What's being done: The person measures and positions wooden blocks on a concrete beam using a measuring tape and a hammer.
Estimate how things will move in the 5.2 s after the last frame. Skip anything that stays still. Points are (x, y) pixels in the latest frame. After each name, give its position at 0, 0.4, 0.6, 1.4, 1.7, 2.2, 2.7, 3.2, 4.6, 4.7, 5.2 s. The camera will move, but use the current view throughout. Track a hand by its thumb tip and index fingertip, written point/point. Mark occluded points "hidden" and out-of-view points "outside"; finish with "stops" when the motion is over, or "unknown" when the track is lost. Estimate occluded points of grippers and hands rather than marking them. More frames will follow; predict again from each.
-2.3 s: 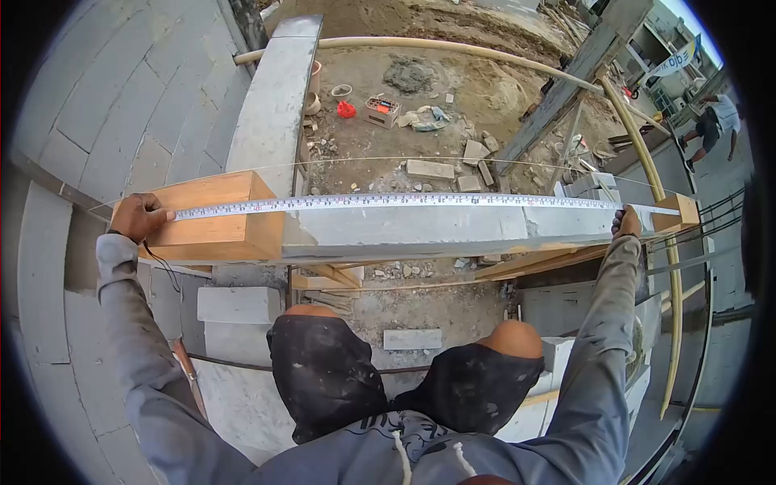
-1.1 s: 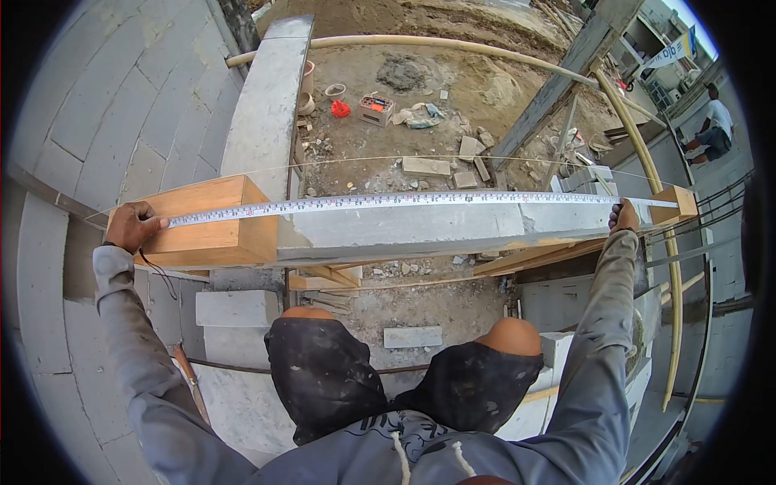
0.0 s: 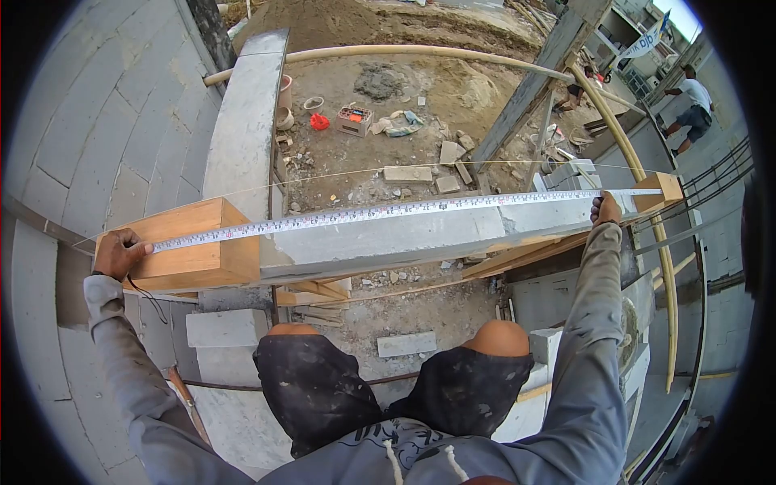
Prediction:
tape measure with white blade: (382, 211) (383, 210) (384, 210) (385, 210) (385, 210) (386, 210) (384, 211) (387, 210) (389, 193) stops
right hand: (602, 190)/(600, 197) (601, 190)/(599, 197) (601, 190)/(599, 196) (602, 190)/(599, 197) (601, 190)/(599, 197) (602, 190)/(599, 197) (601, 191)/(598, 197) (602, 190)/(599, 197) (534, 212)/(531, 215) (531, 213)/(527, 213) (526, 213)/(522, 212)

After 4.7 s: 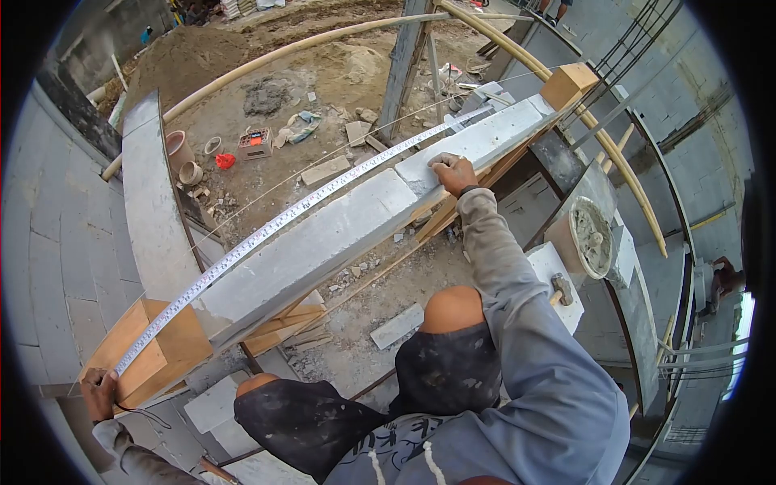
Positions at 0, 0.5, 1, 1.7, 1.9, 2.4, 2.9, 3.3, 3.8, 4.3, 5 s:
tape measure with white blade: (291, 211) (292, 209) (288, 215) (291, 214) (292, 213) (291, 212) (290, 212) (291, 208) (290, 209) (314, 187) (322, 193)
right hand: (436, 164)/(433, 165) (431, 165)/(427, 167) (435, 160)/(429, 161) (437, 159)/(435, 160) (442, 159)/(438, 159) (438, 159)/(437, 160) (443, 160)/(438, 159) (439, 159)/(438, 160) (436, 148)/(430, 157) (410, 117)/(396, 130) (440, 118)/(419, 133)

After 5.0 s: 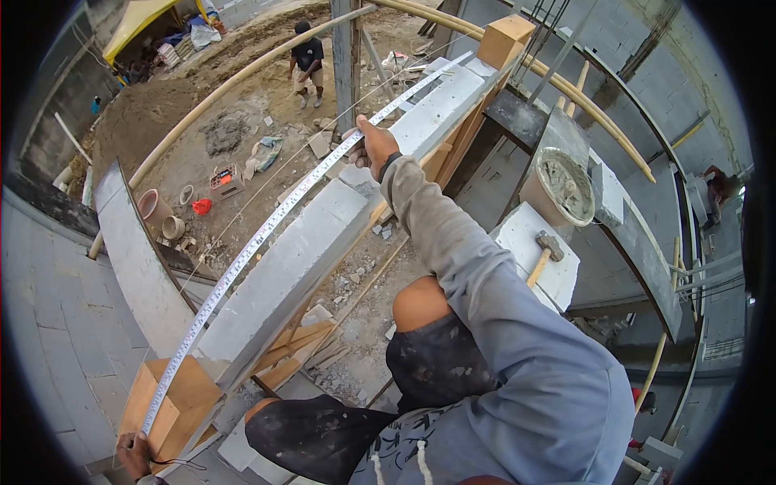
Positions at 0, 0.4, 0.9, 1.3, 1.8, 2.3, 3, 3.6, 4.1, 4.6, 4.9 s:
tape measure with white blade: (269, 224) (270, 226) (277, 224) (279, 218) (281, 219) (283, 222) (283, 222) (284, 217) (286, 220) (287, 219) (285, 209)
left hand: (138, 437)/(138, 441) (135, 430)/(134, 437) (126, 438)/(131, 438) (144, 451)/(137, 439) (138, 444)/(139, 441) (144, 444)/(150, 447) (145, 443)/(151, 446) (144, 443)/(148, 447) (142, 442)/(150, 446) (145, 444)/(148, 444) (144, 455)/(136, 447)
right hand: (364, 117)/(348, 138) (371, 116)/(354, 135) (376, 115)/(361, 136) (374, 110)/(360, 133) (382, 107)/(366, 129) (386, 108)/(369, 130) (386, 110)/(370, 131) (383, 110)/(367, 131) (386, 109)/(370, 129) (391, 103)/(373, 122) (405, 83)/(385, 100)

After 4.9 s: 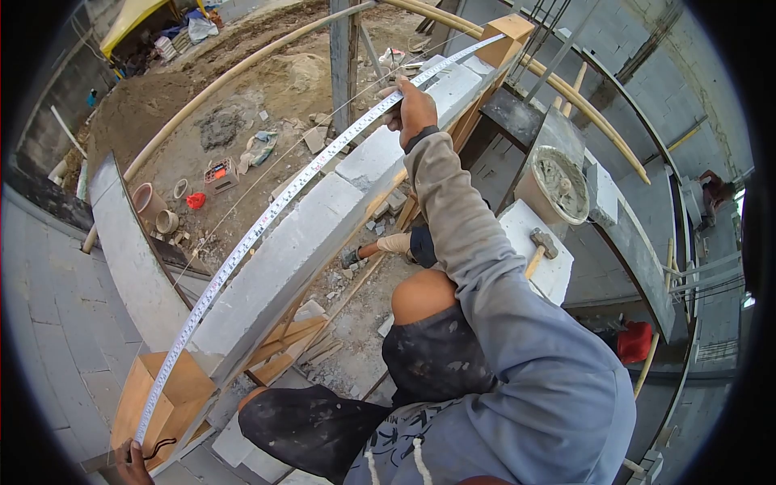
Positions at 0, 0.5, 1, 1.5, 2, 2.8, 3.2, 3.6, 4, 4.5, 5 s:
tape measure with white blade: (283, 200) (320, 216) (342, 231) (318, 175) (345, 143) (355, 155) (363, 194) (378, 223) (277, 249) (206, 127) (268, 37)
left hand: (138, 451)/(130, 443) outside/(160, 472) outside (184, 402)/(184, 403) (248, 331)/(248, 326) (286, 310)/(288, 312) (263, 355)/(261, 361) (258, 375)/(259, 377) (131, 396)/(131, 401) unknown
right hand: (404, 78)/(384, 94) (427, 79)/(410, 93) (440, 78)/(418, 92) (287, 193)/(311, 242) (273, 276)/(304, 296) (292, 291)/(315, 294) (482, 130)/(492, 99) (477, 120)/(470, 99) (412, 157)/(408, 150) (377, 170)/(380, 167) (375, 168)/(375, 162)

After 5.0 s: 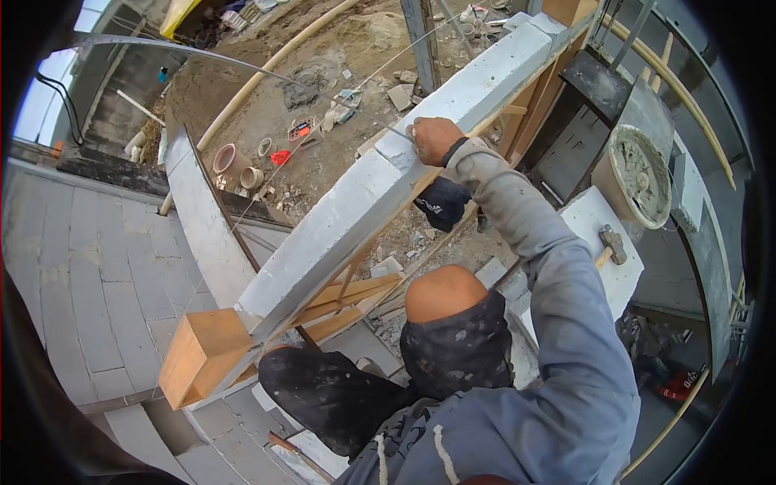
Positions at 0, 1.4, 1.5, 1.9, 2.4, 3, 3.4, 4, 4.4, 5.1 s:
tape measure with white blade: (224, 57) (286, 4) (282, 41) (357, 196) (381, 243) (383, 224) (372, 239) (352, 243) (350, 235) (341, 232)
right hand: (417, 145)/(417, 138) (455, 119)/(457, 114) (460, 119)/(460, 114) (500, 159)/(505, 154) (494, 158)/(497, 154) (490, 134)/(491, 123) (479, 162)/(482, 151) (465, 148)/(470, 144) (444, 146)/(448, 134) (441, 139)/(434, 121)

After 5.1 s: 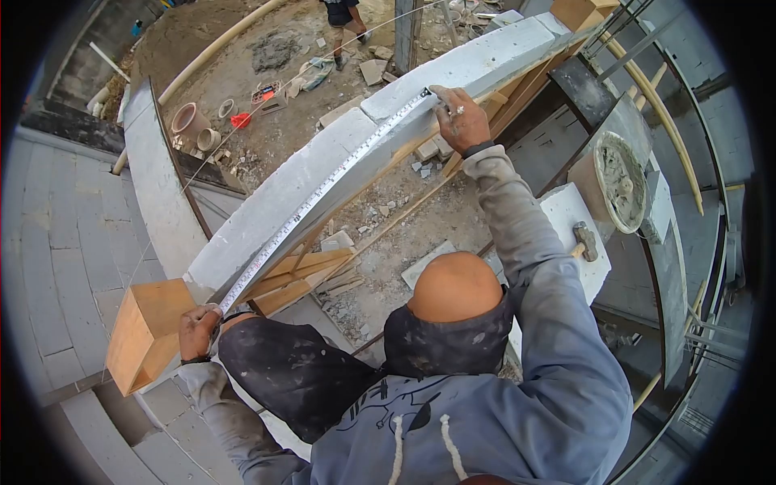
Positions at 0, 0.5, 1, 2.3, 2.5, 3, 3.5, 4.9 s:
tape measure with white blade: (315, 196) (310, 190) (301, 195) (283, 187) (281, 183) (276, 174) (285, 183) (271, 178)
left hand: (215, 311)/(218, 312) (210, 302)/(212, 301) (207, 302)/(210, 302) (188, 280)/(189, 281) (187, 278)/(189, 280) stops
right hand: (438, 108)/(434, 89) (443, 98)/(444, 84) (430, 95)/(428, 89) (426, 90)/(417, 83) (422, 90)/(417, 83) (420, 85)/(417, 81) (429, 91)/(427, 87) (413, 79)/(409, 76)

